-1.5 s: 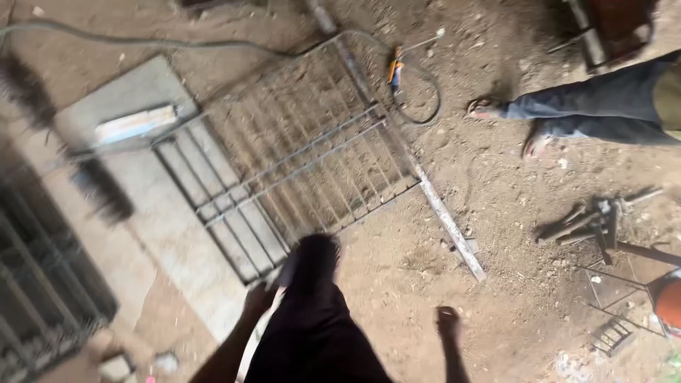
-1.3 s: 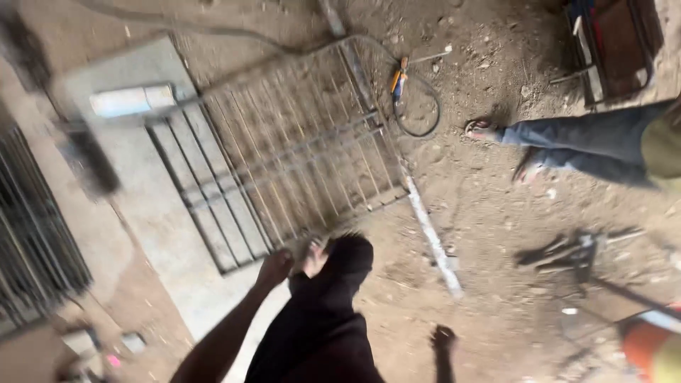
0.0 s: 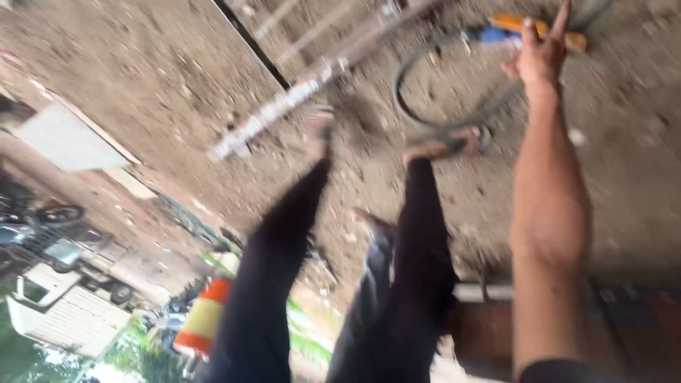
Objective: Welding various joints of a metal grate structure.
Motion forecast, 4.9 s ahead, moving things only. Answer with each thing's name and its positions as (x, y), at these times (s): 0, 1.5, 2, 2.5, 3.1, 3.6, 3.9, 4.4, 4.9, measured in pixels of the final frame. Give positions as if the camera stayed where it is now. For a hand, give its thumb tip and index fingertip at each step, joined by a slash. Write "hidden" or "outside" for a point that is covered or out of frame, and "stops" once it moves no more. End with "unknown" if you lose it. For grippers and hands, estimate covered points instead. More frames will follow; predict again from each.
orange and black welding electrode holder: (532, 34) hidden (599, 364) (254, 191) outside outside outside outside outside
left hand: (267, 233)/(266, 233) (552, 282)/(546, 253) outside/(403, 352) (187, 158)/(178, 156) (190, 120)/(203, 141) (197, 121)/(206, 141) (191, 120)/(202, 142) (195, 119)/(203, 142) (199, 120)/(208, 142)

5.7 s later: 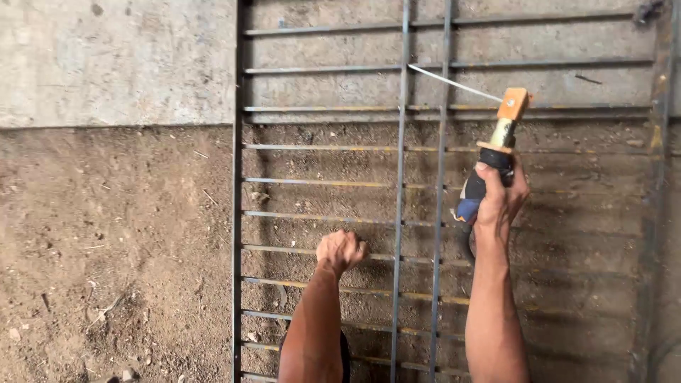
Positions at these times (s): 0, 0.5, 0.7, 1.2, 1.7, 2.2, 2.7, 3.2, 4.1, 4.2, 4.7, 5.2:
orange and black welding electrode holder: (495, 155) (503, 144) (496, 157) (487, 167) (516, 179) (526, 171) (536, 176) (532, 171) (476, 132) (454, 137) (447, 127) (438, 128)
left hand: (364, 241)/(344, 253) (362, 237)/(345, 249) (362, 237)/(345, 251) (363, 239)/(344, 251) (366, 239)/(346, 248) (375, 243)/(356, 254) (374, 240)/(358, 250) (371, 241)/(354, 253) (378, 241)/(361, 251) stops
right hand: (485, 167)/(495, 150) (491, 156)/(495, 140) (484, 167)/(486, 152) (480, 173)/(478, 168) (498, 180)/(500, 167) (520, 177)/(518, 169) (530, 180)/(520, 181) (528, 174)/(511, 179) (485, 145)/(520, 114) (462, 150)/(478, 117) (453, 144)/(465, 109) (442, 145)/(455, 109)

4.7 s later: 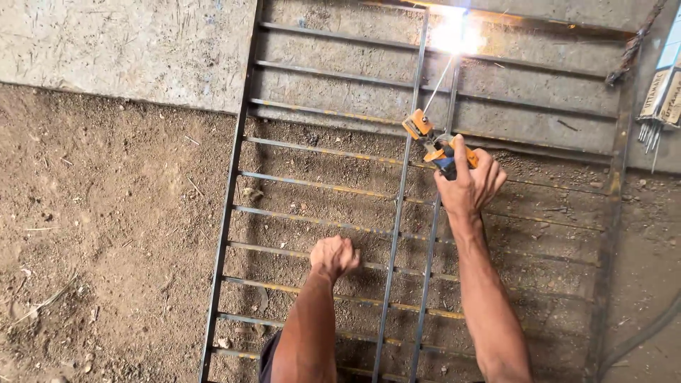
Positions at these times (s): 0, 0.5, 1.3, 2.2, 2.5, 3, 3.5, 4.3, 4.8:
orange and black welding electrode holder: (439, 151) (434, 151) (403, 143) (404, 140) (404, 140) (518, 239) (489, 268) (474, 247) (465, 242)
left hand: (358, 249)/(338, 258) (359, 248)/(340, 256) (360, 248)/(343, 256) (361, 248)/(344, 257) (361, 247)/(344, 257) (358, 240)/(342, 249) (363, 234)/(345, 239) (360, 227)/(341, 234) (361, 230)/(354, 234)
right hand: (441, 167)/(459, 138) (432, 166)/(453, 136) (404, 161)/(420, 126) (404, 162)/(419, 124) (404, 162)/(419, 123) (490, 245)/(512, 222) (489, 281)/(485, 262) (470, 256)/(467, 242) (465, 250)/(456, 247)

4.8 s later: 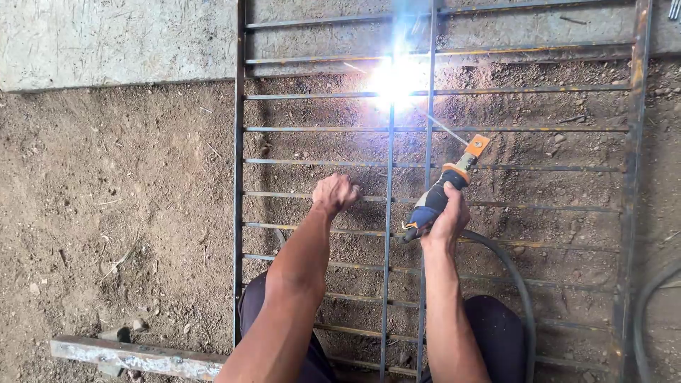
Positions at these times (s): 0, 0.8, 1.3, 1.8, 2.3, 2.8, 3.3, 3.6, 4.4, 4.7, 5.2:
orange and black welding electrode holder: (452, 179) (451, 180) (479, 187) (477, 184) (476, 182) (474, 178) (485, 269) (471, 291) (379, 251) (385, 240) (479, 255)
left hand: (357, 186)/(354, 192) (357, 184)/(341, 190) (354, 182)/(340, 190) (351, 180)/(337, 191) (347, 180)/(333, 188) (349, 172)/(333, 181) (342, 215)/(330, 187) (331, 283)/(333, 261) (338, 263)/(333, 257) (336, 267)/(331, 264) (332, 267)/(324, 268)
right hand: (451, 186)/(444, 186) (450, 186)/(442, 186) (475, 194)/(467, 190) (480, 188)/(465, 189) (479, 186)/(460, 190) (475, 185)/(457, 187) (483, 280)/(472, 272) (467, 299)/(462, 289) (384, 261)/(377, 242) (389, 253)/(391, 231) (466, 260)/(467, 247)

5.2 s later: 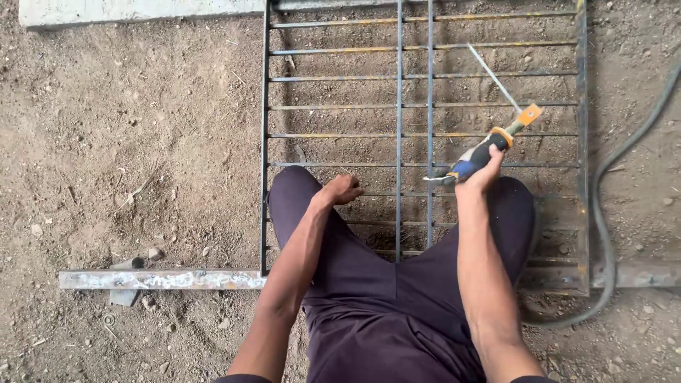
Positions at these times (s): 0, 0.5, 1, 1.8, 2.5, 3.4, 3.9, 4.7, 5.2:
orange and black welding electrode holder: (496, 141) (482, 137) (475, 136) (468, 137) (448, 127) (445, 129) (448, 141) (476, 213) (475, 209)
left hand: (364, 189)/(355, 195) (365, 193)/(357, 197) (361, 196)/(352, 201) (356, 194)/(348, 200) (356, 193)/(347, 197) (354, 194)/(348, 201) (351, 195)/(345, 199) (368, 191)/(360, 197) (365, 189)/(358, 195)
right hand: (486, 145)/(485, 140) (482, 141)/(477, 142) (476, 137)/(469, 140) (470, 137)/(460, 142) (450, 130)/(444, 132) (448, 128)/(439, 136) (449, 142)/(439, 146) (478, 217)/(468, 217) (477, 212)/(467, 211)

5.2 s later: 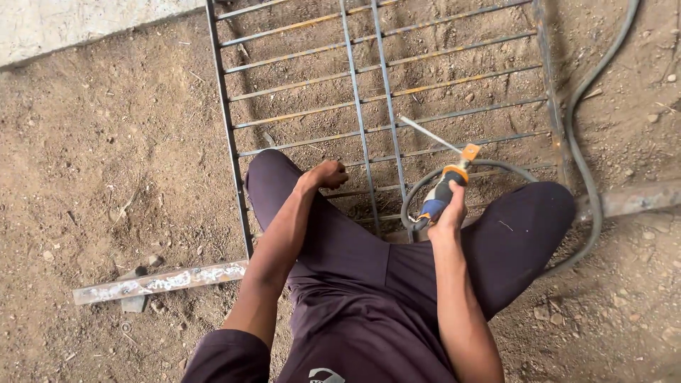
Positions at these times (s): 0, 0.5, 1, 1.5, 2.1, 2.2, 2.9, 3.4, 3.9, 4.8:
orange and black welding electrode holder: (453, 179) (442, 150) (443, 157) (440, 162) (440, 165) (439, 164) (410, 159) (411, 163) (412, 166) (475, 215)
left hand: (347, 177)/(342, 184) (347, 176)/(340, 185) (346, 169)/(339, 179) (342, 179)/(339, 181) (343, 180)/(342, 186) (343, 181)/(341, 187) (346, 179)/(342, 186) (345, 181)/(341, 187) (344, 182)/(340, 189) (344, 179)/(329, 174)
right hand: (454, 181)/(446, 181) (440, 153)/(433, 157) (444, 159)/(437, 162) (445, 162)/(433, 165) (446, 163)/(426, 175) (443, 164)/(426, 172) (412, 162)/(406, 166) (416, 163)/(407, 168) (415, 164)/(406, 170) (477, 219)/(466, 221)

